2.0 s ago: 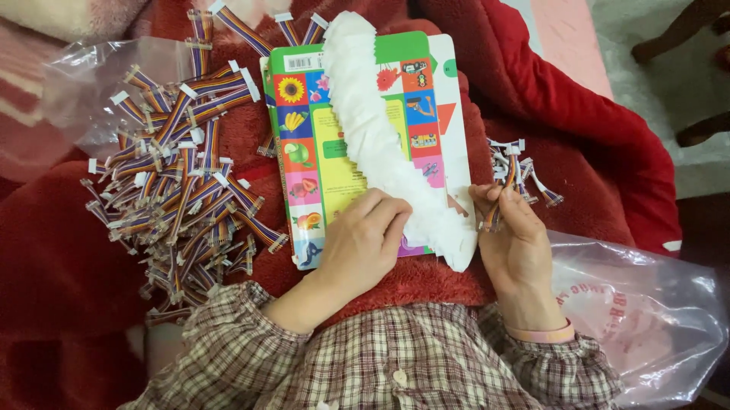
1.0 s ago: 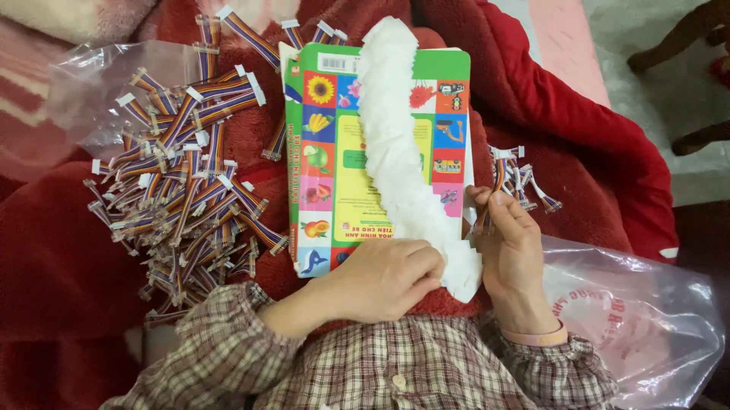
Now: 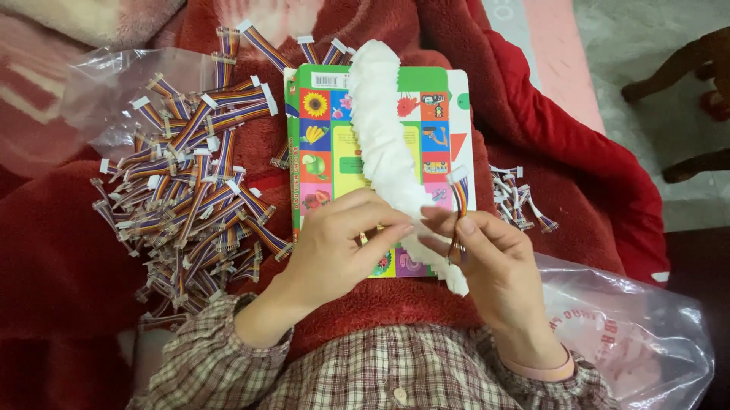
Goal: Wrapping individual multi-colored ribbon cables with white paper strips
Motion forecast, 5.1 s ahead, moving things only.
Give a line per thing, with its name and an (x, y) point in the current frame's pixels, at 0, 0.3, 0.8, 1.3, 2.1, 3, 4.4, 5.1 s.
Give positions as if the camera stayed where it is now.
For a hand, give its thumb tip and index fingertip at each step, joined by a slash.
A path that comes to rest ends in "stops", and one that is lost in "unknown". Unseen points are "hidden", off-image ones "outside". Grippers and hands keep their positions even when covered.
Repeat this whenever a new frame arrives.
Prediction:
multi-colored ribbon cable: (461, 212) (422, 219) (419, 220) (414, 221) (399, 257) (391, 264) (401, 276) (402, 278)
white paper strip: (415, 237) (419, 243) (415, 238) (414, 235) (396, 245) (396, 265) (401, 275) (402, 277)
left hand: (405, 225)/(411, 229) (420, 244)/(416, 237) (425, 234)/(413, 236) (417, 223)/(408, 223) (382, 267)/(386, 264) (378, 272)/(378, 264) (388, 275)/(389, 273) (391, 277)/(392, 278)
right hand: (461, 217)/(440, 227) (429, 244)/(414, 223) (431, 255)/(418, 227) (428, 253)/(422, 240) (413, 274)/(420, 266) (404, 293)/(404, 268) (418, 290)/(398, 270) (416, 288)/(400, 271)

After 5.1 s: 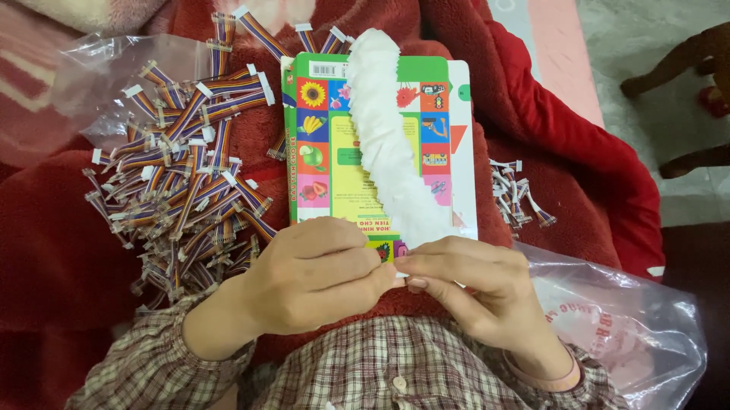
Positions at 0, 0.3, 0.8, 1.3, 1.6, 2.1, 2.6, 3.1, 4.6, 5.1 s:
multi-colored ribbon cable: (401, 276) (396, 274) (392, 260) (390, 250) (477, 201) (521, 211) hidden hidden hidden hidden
white paper strip: (401, 274) (398, 274) (397, 264) (395, 256) (476, 213) hidden hidden hidden hidden hidden
multi-colored ribbon cable: hidden hidden hidden hidden hidden hidden (220, 184) (372, 214) (502, 192) (500, 193)
left hand: (391, 274)/(393, 275) (398, 289)/(399, 252) (393, 261)/(378, 233) (395, 243)/(402, 242) (337, 209)/(345, 197) (223, 197)/(221, 175) (229, 182)/(230, 148) (364, 190)/(372, 155) (404, 227)/(412, 224) (396, 221)/(403, 220)
right hand: (415, 285)/(400, 269) (421, 291)/(430, 289) (406, 280)/(408, 273) (401, 267)/(388, 261) (494, 224)/(487, 215) (536, 200)/(535, 192) (492, 180)/(480, 167) (383, 230)/(344, 237) (505, 198)/(491, 196) (502, 198)/(489, 196)

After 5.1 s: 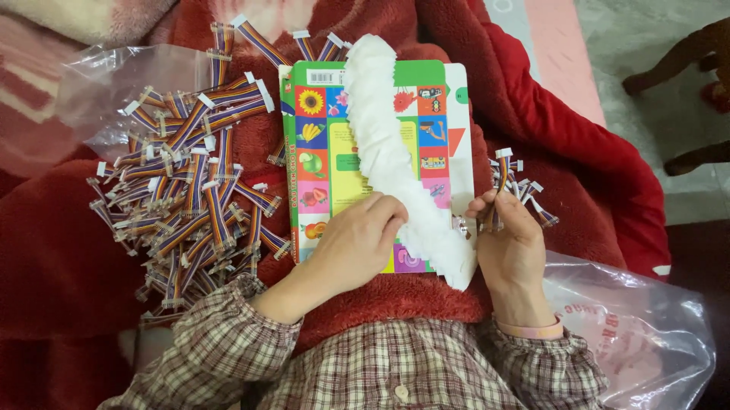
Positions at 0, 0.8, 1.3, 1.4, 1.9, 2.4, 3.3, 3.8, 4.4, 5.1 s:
multi-colored ribbon cable: (501, 190) (499, 188) (497, 188) (499, 187) (478, 190) (441, 213) (457, 205) (444, 202) (422, 210) (421, 218)
left hand: (396, 220)/(403, 219) (419, 231)/(406, 238) (418, 231)/(413, 235) (419, 238)/(414, 242) (416, 257)/(401, 236) (404, 236)/(395, 214) (393, 228)/(373, 136) (393, 239)/(395, 236) (419, 223)/(407, 224) (410, 203)/(407, 177)
right hand: (503, 195)/(490, 193) (503, 193)/(489, 194) (499, 194)/(484, 195) (501, 192)/(484, 193) (483, 201)/(465, 208) (455, 224)/(442, 240) (473, 222)/(454, 227) (449, 218)/(432, 211) (428, 237)/(416, 211) (437, 242)/(442, 234)

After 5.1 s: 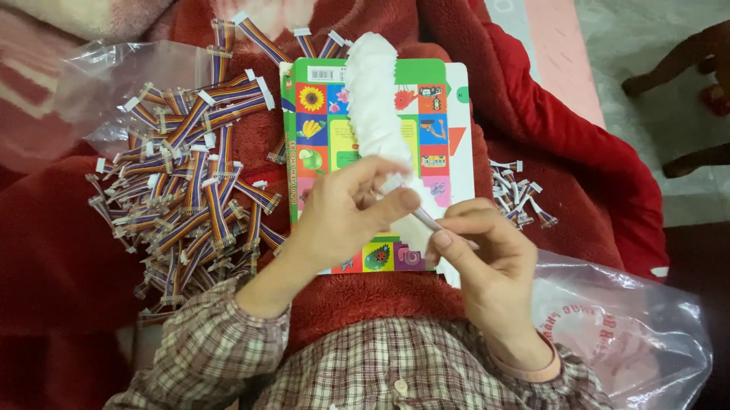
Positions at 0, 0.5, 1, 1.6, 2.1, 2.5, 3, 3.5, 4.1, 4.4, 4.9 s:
multi-colored ribbon cable: (424, 218) (409, 253) (420, 260) (405, 253) (397, 250) (425, 258) (411, 254) (409, 261) (405, 268) (387, 278) hidden
white paper strip: (421, 219) (407, 231) (411, 260) (404, 252) (396, 250) (415, 258) (415, 256) (415, 264) (402, 281) (383, 291) hidden
multi-colored ribbon cable: (217, 212) (217, 212) (217, 212) (217, 212) (217, 212) (217, 212) (217, 212) (217, 212) (217, 212) (217, 212) (285, 204)
left hand: (414, 202)/(411, 177) (396, 268)/(408, 256) (396, 265)/(408, 262) (392, 263)/(395, 252) (394, 252)/(392, 252) (410, 258)/(413, 249) (397, 264)/(400, 217) (400, 277)/(411, 239) (411, 279)/(375, 273) (400, 258)/(368, 279) (221, 207)/(202, 182)
right hand: (440, 242)/(445, 234) (425, 268)/(422, 256) (423, 269)/(416, 256) (422, 267)/(418, 255) (425, 257)/(413, 241) (430, 269)/(428, 262) (436, 272)/(444, 264) (432, 277)/(430, 269) (415, 290)/(403, 287) (385, 303)/(371, 327) (513, 198)/(526, 183)

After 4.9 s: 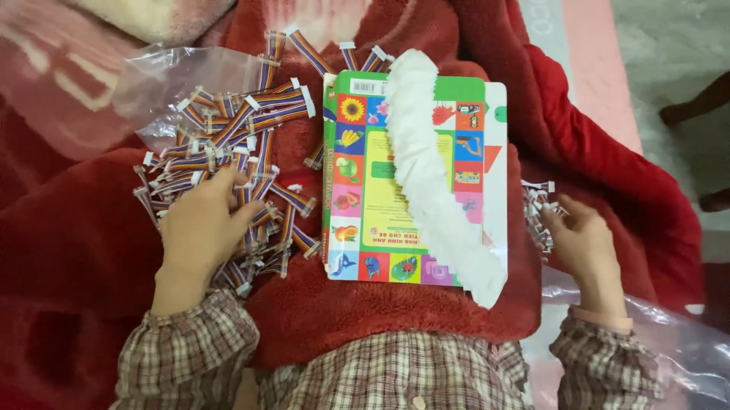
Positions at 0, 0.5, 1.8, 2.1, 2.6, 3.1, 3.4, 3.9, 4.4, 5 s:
multi-colored ribbon cable: (321, 208) (384, 205) (538, 216) (532, 215) (522, 215) (524, 215) (524, 216) (531, 218) (529, 224) (500, 237)
left hand: (258, 209)/(242, 184) (382, 208)/(381, 154) (431, 235)/(442, 227) (438, 236)/(447, 228) (439, 233)/(444, 232) (438, 236)/(440, 229) (444, 235)/(436, 235) (449, 244)/(449, 230) (452, 256)/(455, 258) (447, 269)/(443, 246)
right hand: (547, 215)/(560, 201) (430, 224)/(409, 191) (533, 224)/(522, 225) (524, 225)/(511, 226) (517, 224)/(504, 226) (518, 224)/(505, 225) (516, 225)/(502, 226) (522, 226)/(509, 226) (524, 238)/(511, 232) (505, 250)/(491, 255)

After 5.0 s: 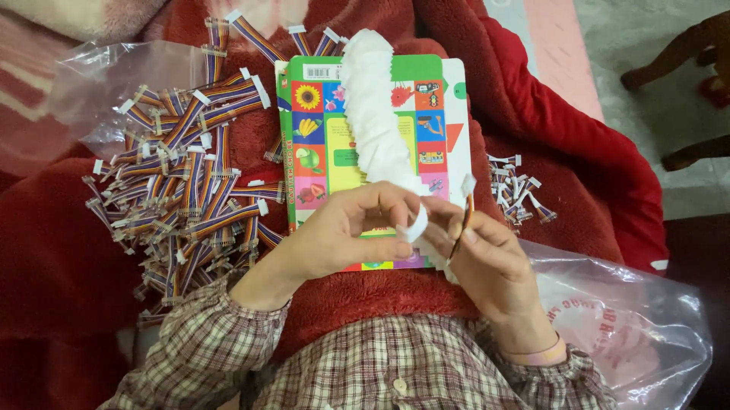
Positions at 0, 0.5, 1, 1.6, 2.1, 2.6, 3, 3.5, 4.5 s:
multi-colored ribbon cable: (465, 219) (465, 233) (431, 215) (422, 215) (412, 219) (404, 252) (405, 258) (422, 270) (409, 257)
white paper strip: (415, 224) (414, 228) (428, 234) (417, 229) (416, 232) (402, 229) (404, 244) (409, 276) (407, 254)
left hand: (410, 255)/(406, 231) (410, 254)/(394, 140) (421, 251)/(420, 241) (419, 230)/(411, 234) (418, 219)/(404, 226) (378, 253)/(400, 255) (392, 265)/(381, 266) (388, 285)/(401, 276) (390, 264)/(400, 255)
right hand: (467, 231)/(455, 237) (468, 249)/(456, 255) (437, 242)/(427, 218) (431, 248)/(418, 224) (424, 251)/(420, 237) (418, 269)/(418, 258) (419, 270)/(420, 261) (417, 285)/(403, 264) (424, 271)/(415, 257)

